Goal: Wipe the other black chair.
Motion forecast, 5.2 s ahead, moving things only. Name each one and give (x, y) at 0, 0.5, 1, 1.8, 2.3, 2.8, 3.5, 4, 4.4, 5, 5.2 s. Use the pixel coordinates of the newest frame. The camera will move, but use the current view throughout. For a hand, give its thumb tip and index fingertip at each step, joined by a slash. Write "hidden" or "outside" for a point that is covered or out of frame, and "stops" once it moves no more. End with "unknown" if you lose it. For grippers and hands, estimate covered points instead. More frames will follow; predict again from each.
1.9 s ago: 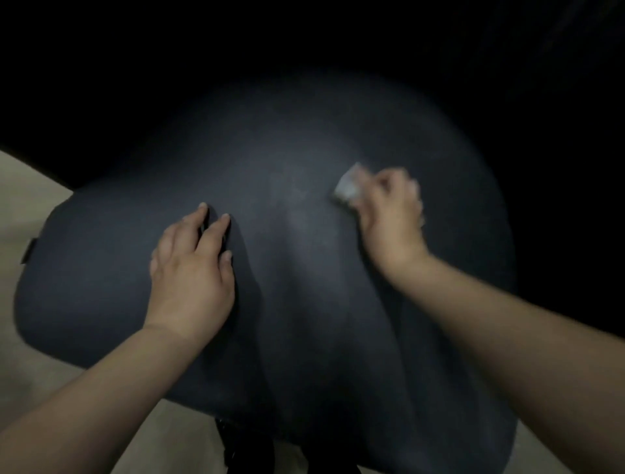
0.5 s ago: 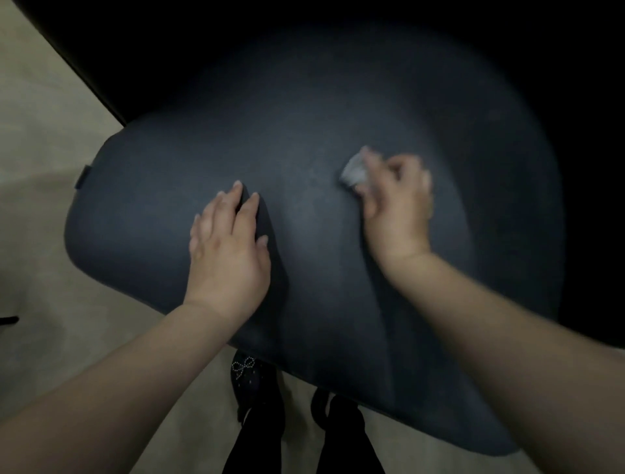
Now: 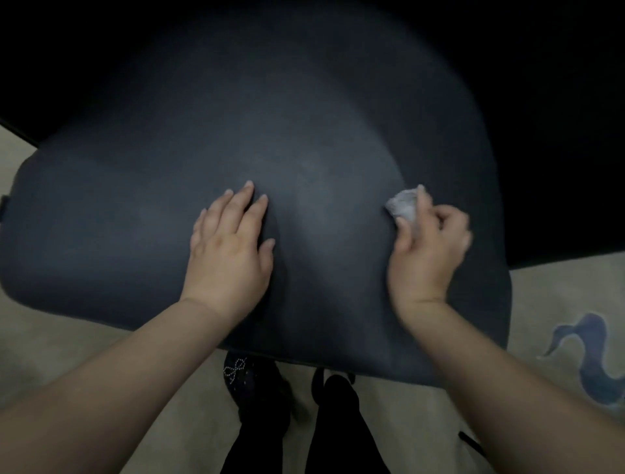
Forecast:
small grey cleaning cloth: (405, 207) (455, 275) (336, 273) (295, 207) outside hidden hidden hidden hidden hidden outside
left hand: (268, 239)/(258, 195) (271, 251)/(268, 208) (238, 256)/(234, 213) (107, 245)/(103, 205) unknown
right hand: (403, 222)/(420, 189) (451, 288)/(477, 261) (338, 290)/(359, 254) (296, 221)/(303, 179) outside unknown

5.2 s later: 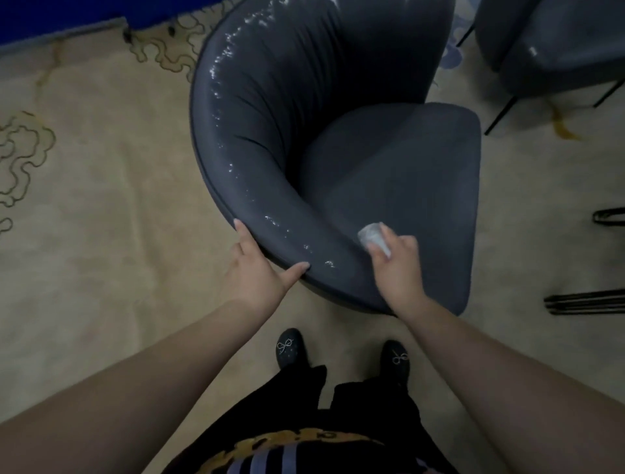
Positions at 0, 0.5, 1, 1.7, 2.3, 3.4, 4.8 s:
small grey cleaning cloth: (374, 237) (334, 258) (319, 236) (285, 235) (264, 192) (212, 139) (206, 64)
left hand: (306, 261)/(235, 217) (283, 244)/(221, 202) (276, 241)/(212, 188) (273, 240)/(209, 192) (259, 235)/(204, 186) (228, 184)/(185, 134) (210, 121)/(191, 79)
right hand: (371, 244)/(381, 223) (335, 265)/(343, 238) (321, 244)/(324, 216) (289, 243)/(281, 211) (270, 200)/(257, 169) (219, 147)/(203, 122) (208, 75)/(204, 46)

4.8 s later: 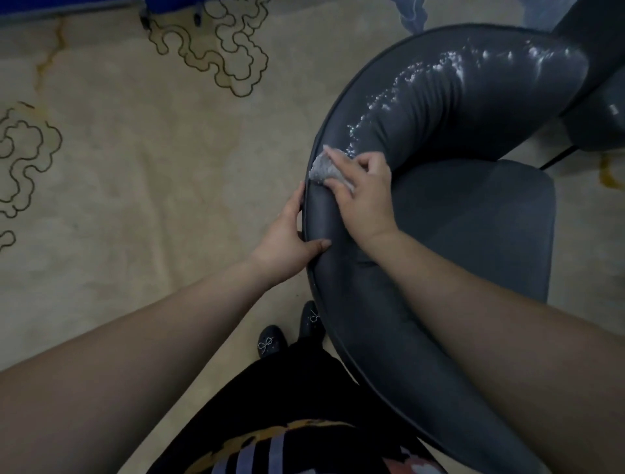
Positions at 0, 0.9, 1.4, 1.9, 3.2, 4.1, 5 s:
small grey cleaning cloth: (328, 169) (350, 149) (351, 138) (374, 147) (360, 131) (385, 116) (402, 90)
left hand: (329, 242)/(303, 180) (314, 153)/(317, 134) (314, 136)/(320, 126) (314, 138)/(318, 128) (317, 132)/(320, 124) (316, 134)/(320, 124) (361, 61)/(357, 83)
right hand: (329, 181)/(329, 148) (349, 161)/(357, 128) (352, 151)/(366, 118) (365, 147)/(385, 126) (352, 135)/(363, 110) (380, 121)/(392, 102) (396, 95)/(415, 80)

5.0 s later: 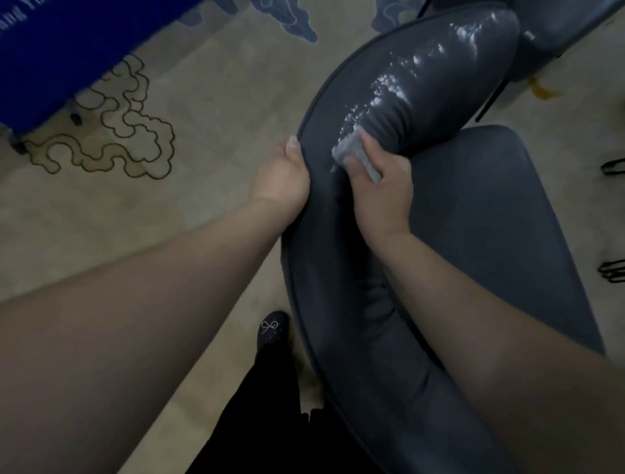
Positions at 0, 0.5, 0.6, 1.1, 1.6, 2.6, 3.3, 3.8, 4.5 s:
small grey cleaning cloth: (352, 150) (362, 113) (351, 125) (340, 143) (337, 141) (331, 162) (352, 82) (361, 77) (426, 75)
left hand: (286, 136)/(290, 153) (294, 108)/(302, 145) (294, 111)/(302, 146) (291, 107)/(303, 151) (291, 110)/(305, 151) (289, 109)/(304, 148) (290, 110)/(301, 144) (300, 108)/(307, 142) (364, 31)/(359, 72)
right hand: (348, 159)/(361, 131) (357, 120)/(370, 91) (347, 134)/(359, 100) (335, 152)/(343, 112) (331, 151)/(330, 118) (331, 174)/(330, 138) (349, 91)/(356, 60) (354, 85)/(363, 57) (423, 79)/(444, 57)

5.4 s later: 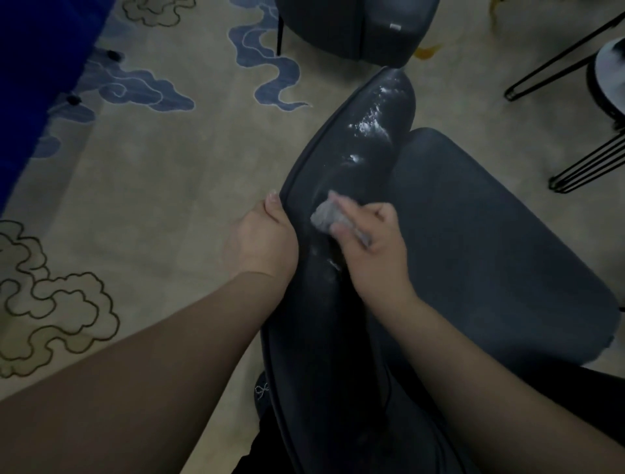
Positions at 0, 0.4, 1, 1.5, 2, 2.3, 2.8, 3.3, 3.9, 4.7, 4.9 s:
small grey cleaning cloth: (333, 217) (372, 219) (345, 215) (339, 180) (341, 196) (331, 162) (325, 211) (326, 259) (327, 219) (322, 291) (328, 243)
left hand: (265, 190)/(275, 216) (263, 189)/(277, 219) (261, 188)/(275, 221) (261, 189)/(274, 216) (262, 189)/(275, 215) (264, 189)/(274, 216) (263, 190)/(273, 215) (263, 190)/(278, 225) (262, 187)/(273, 214) (297, 195)/(280, 172) (297, 194)/(282, 169)
right hand: (337, 220)/(339, 187) (382, 198)/(383, 172) (351, 232)/(361, 188) (338, 191)/(344, 152) (340, 210)/(340, 174) (336, 176)/(329, 138) (335, 222)/(321, 188) (334, 264)/(316, 235) (335, 229)/(322, 197) (331, 299)/(319, 265) (336, 252)/(325, 221)

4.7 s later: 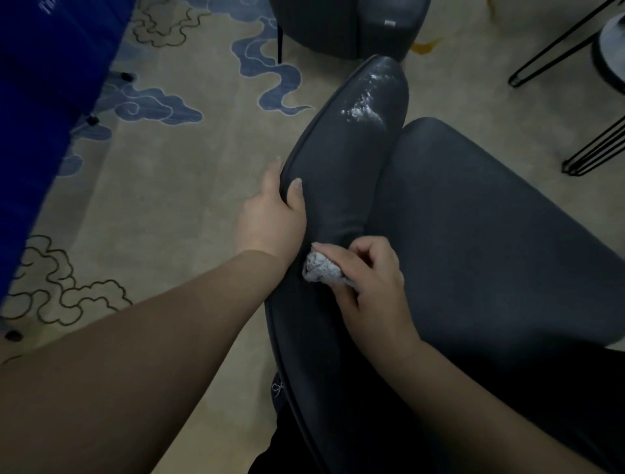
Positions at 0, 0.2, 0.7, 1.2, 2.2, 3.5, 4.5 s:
small grey cleaning cloth: (323, 268) (327, 223) (338, 178) (347, 149) (358, 92) (377, 94) (348, 145)
left hand: (295, 179)/(278, 160) (295, 179)/(281, 157) (289, 177)/(282, 157) (311, 125)/(313, 121) (326, 101)/(328, 107) (317, 99)/(323, 111) (316, 99)/(318, 115)
right hand: (333, 277)/(318, 242) (335, 231)/(322, 201) (336, 187)/(335, 158) (345, 156)/(348, 128) (361, 101)/(353, 72) (377, 96)/(374, 72) (350, 147)/(348, 116)

